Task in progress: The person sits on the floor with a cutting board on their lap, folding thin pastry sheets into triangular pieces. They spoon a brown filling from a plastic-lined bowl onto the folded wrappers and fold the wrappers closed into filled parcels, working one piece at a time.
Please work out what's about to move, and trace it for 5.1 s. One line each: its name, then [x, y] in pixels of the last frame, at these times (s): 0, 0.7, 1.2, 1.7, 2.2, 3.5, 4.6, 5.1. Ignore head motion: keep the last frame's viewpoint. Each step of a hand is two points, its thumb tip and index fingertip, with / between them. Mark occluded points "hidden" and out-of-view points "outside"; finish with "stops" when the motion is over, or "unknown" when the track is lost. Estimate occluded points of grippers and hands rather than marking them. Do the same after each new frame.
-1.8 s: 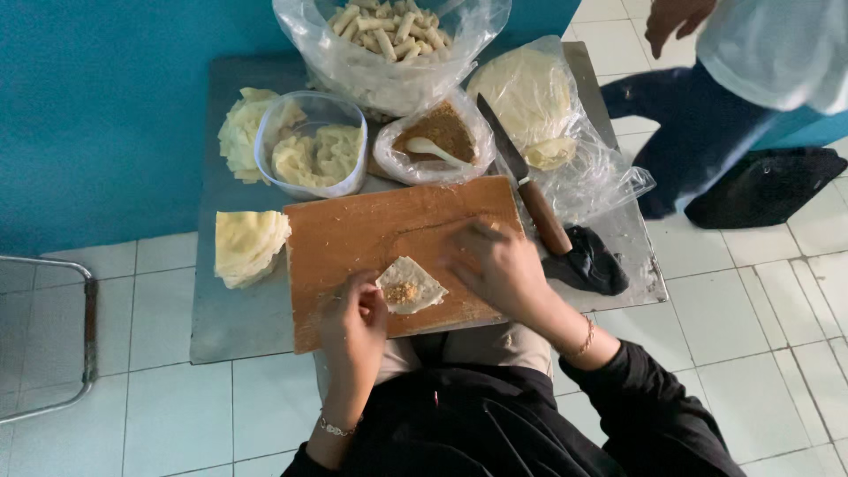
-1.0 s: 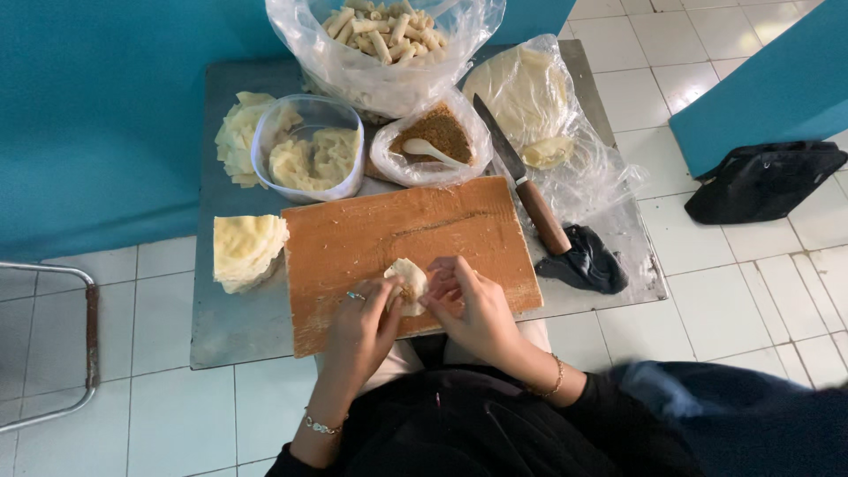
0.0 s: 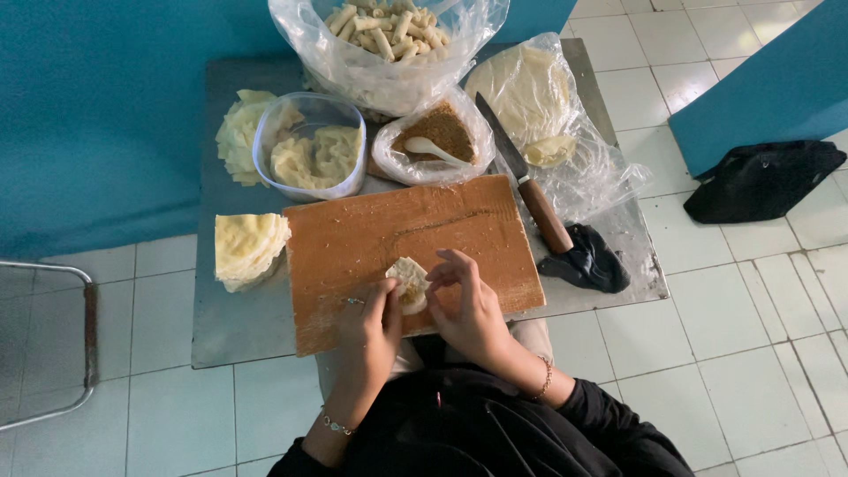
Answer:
left hand: [395, 292]/[395, 282] [399, 314]/[406, 286] [399, 315]/[407, 286] [400, 315]/[405, 289] [392, 309]/[406, 284] [396, 289]/[403, 266] [380, 305]/[392, 287] [392, 290]/[395, 284]
right hand: [430, 292]/[443, 251] [446, 307]/[458, 300] [435, 299]/[441, 289] [426, 290]/[433, 285] [420, 304]/[416, 286] [409, 291]/[412, 285] [413, 300]/[411, 287] [415, 296]/[412, 285]

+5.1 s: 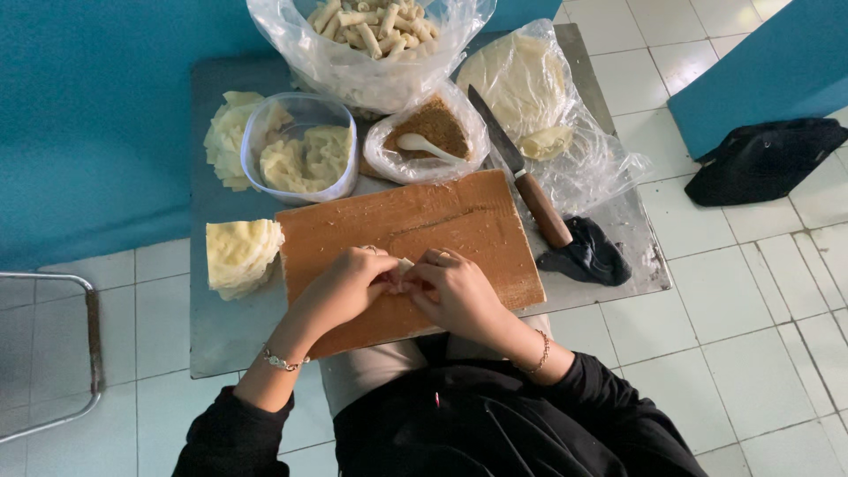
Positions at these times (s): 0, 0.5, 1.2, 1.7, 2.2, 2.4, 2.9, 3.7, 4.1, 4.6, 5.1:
pastry wrapper with brown filling: [400, 276] [401, 273] [401, 268] [401, 266] [400, 264] [398, 262] [401, 251] [409, 198] hidden hidden hidden
triangular pastry wrapper: hidden hidden hidden hidden hidden hidden hidden hidden hidden [215, 210] [384, 233]
left hand: [392, 288]/[395, 283] [393, 285]/[392, 276] [380, 291]/[392, 285] [386, 283]/[392, 279] [379, 277]/[390, 263] [380, 275]/[390, 262] [386, 268]/[394, 240] [328, 265]/[327, 251] [272, 259]/[245, 233] [205, 217]/[196, 218] [373, 274]/[348, 241]
right hand: [415, 294]/[411, 283] [409, 292]/[406, 280] [409, 296]/[405, 276] [415, 286]/[407, 276] [415, 278]/[405, 267] [419, 281]/[401, 259] [420, 269]/[402, 245] [436, 198]/[420, 185] [409, 85]/[391, 14] [410, 180]/[394, 146] [408, 233]/[387, 195]

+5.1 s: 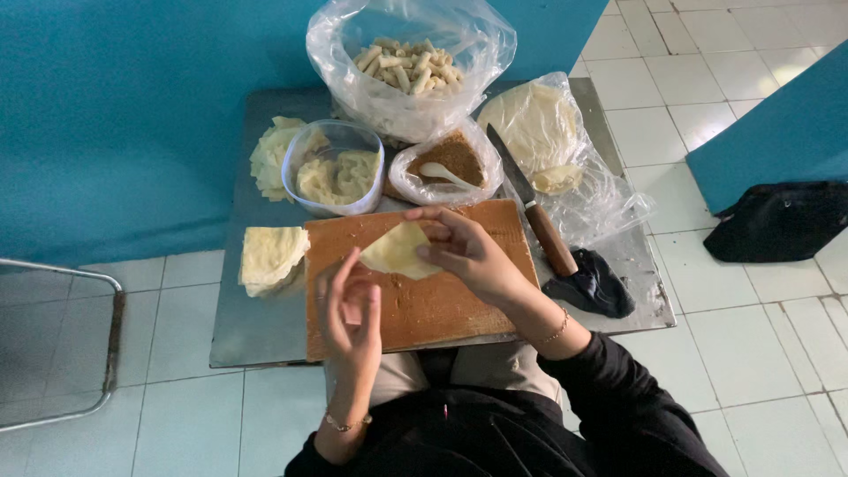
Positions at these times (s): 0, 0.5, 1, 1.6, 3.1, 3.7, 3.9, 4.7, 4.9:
triangular pastry wrapper: [400, 252] [410, 275] [415, 284] [417, 287] [367, 304] [398, 297] [417, 294] [417, 311] [415, 316]
left hand: [386, 288]/[366, 255] [408, 290]/[405, 283] [435, 311]/[414, 290] [424, 306]/[412, 284] [359, 319]/[352, 287] [385, 310]/[376, 292] [403, 312]/[394, 299] [427, 333]/[415, 325] [415, 324]/[408, 328]
right hand: [422, 253]/[405, 217] [430, 306]/[433, 280] [438, 302]/[433, 294] [435, 301]/[433, 290] [492, 286]/[490, 274] [492, 282]/[491, 263] [435, 323]/[439, 299] [429, 317]/[426, 307] [434, 311]/[432, 304]

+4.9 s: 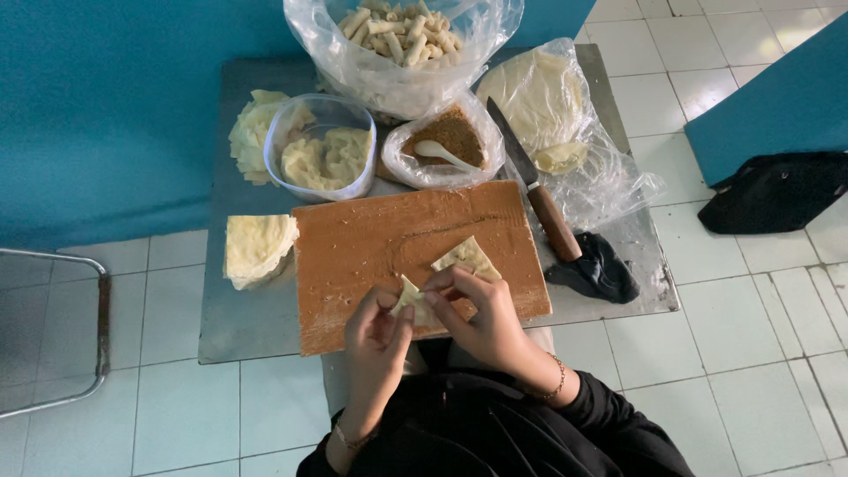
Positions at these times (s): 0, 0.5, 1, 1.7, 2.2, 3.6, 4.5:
triangular pastry wrapper: [412, 302] [401, 306] [390, 310] [336, 307] [350, 302] [398, 290] [306, 307]
triangular pastry wrapper: hidden [425, 279] [444, 273] [396, 264] [399, 263] [395, 269] [395, 269]
left hand: [412, 310]/[405, 314] [394, 316]/[383, 327] [357, 316]/[356, 323] [298, 313]/[298, 314] [315, 307]/[315, 305] [385, 312]/[378, 315] [270, 323]/[272, 330]
right hand: [431, 297]/[430, 290] [458, 269]/[438, 261] [468, 262]/[469, 234] [404, 283]/[392, 239] [419, 254]/[419, 245] [393, 296]/[401, 285] [440, 237]/[450, 235]

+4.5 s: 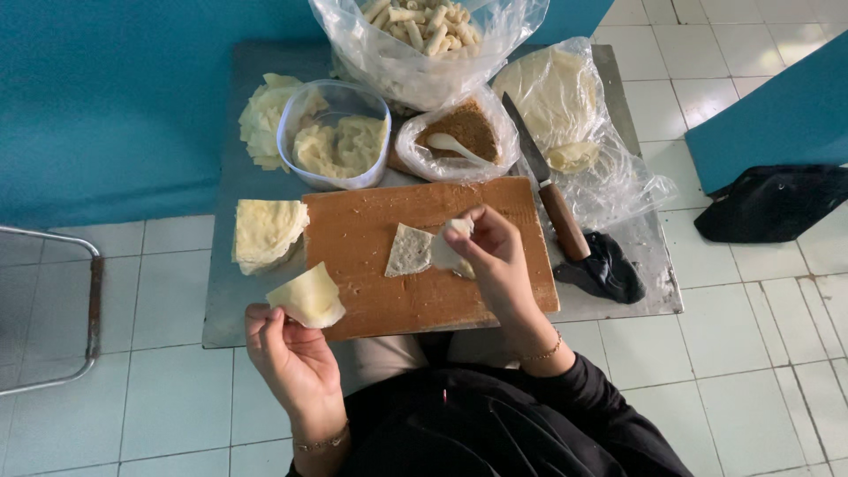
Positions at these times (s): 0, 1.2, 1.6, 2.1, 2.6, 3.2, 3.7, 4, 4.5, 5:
triangular pastry wrapper: [309, 297] [331, 295] [327, 298] [330, 283] [353, 263] [383, 282] [368, 297] [368, 290] [349, 299] [343, 303]
triangular pastry wrapper: [450, 244] [351, 232] [349, 235] [347, 238] [354, 236] stops
triangular pastry wrapper: hidden hidden hidden hidden hidden [402, 270] [463, 235] [489, 229] [490, 212] [476, 213]
left hand: [272, 310]/[274, 318] [304, 300]/[302, 300] [295, 302]/[297, 298] [296, 303]/[296, 283] [353, 297]/[337, 275] [372, 293]/[345, 282] [358, 297]/[334, 293] [365, 300]/[337, 287] [337, 313]/[319, 299] [416, 295]/[412, 270]
right hand: [448, 232]/[458, 229] [352, 238]/[346, 226] [352, 245]/[341, 231] [328, 220]/[315, 206] [375, 281]/[370, 270] [419, 246]/[413, 248] [483, 218]/[472, 220] [507, 217]/[499, 217] [512, 217]/[503, 199] [496, 232]/[473, 214]

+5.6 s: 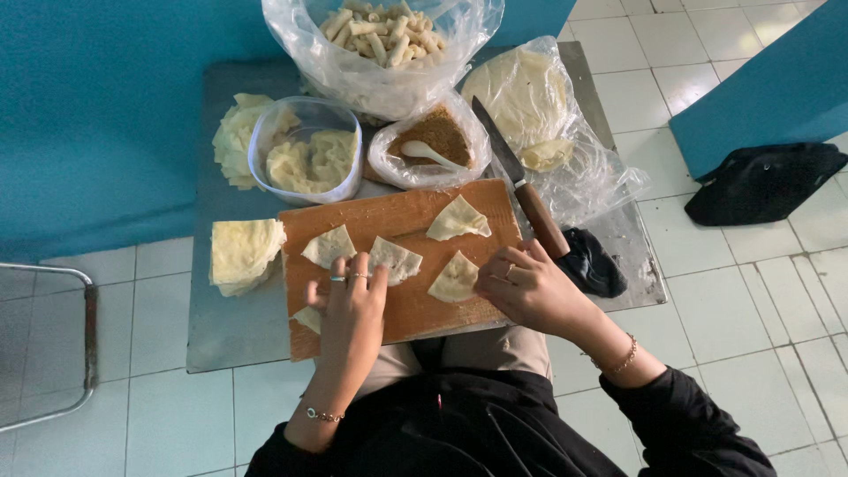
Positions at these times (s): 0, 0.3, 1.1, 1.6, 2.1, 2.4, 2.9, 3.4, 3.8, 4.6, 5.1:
left hand: [369, 293]/[378, 271] [423, 297]/[429, 263] [477, 280]/[462, 240] [446, 297]/[440, 276] [449, 296]/[445, 271] [445, 295]/[440, 274] [428, 297]/[401, 269] [425, 303]/[400, 281] [430, 299]/[405, 267] [432, 298]/[408, 268] [476, 301]/[456, 256]
right hand: [482, 299]/[481, 290] [494, 249]/[487, 233] [471, 207]/[466, 198] [320, 157]/[295, 120] [307, 156]/[296, 116] [308, 155]/[298, 132] [413, 218]/[409, 200] [428, 285]/[398, 263] [438, 273]/[409, 255] [446, 234]/[425, 221] [516, 229]/[504, 195]

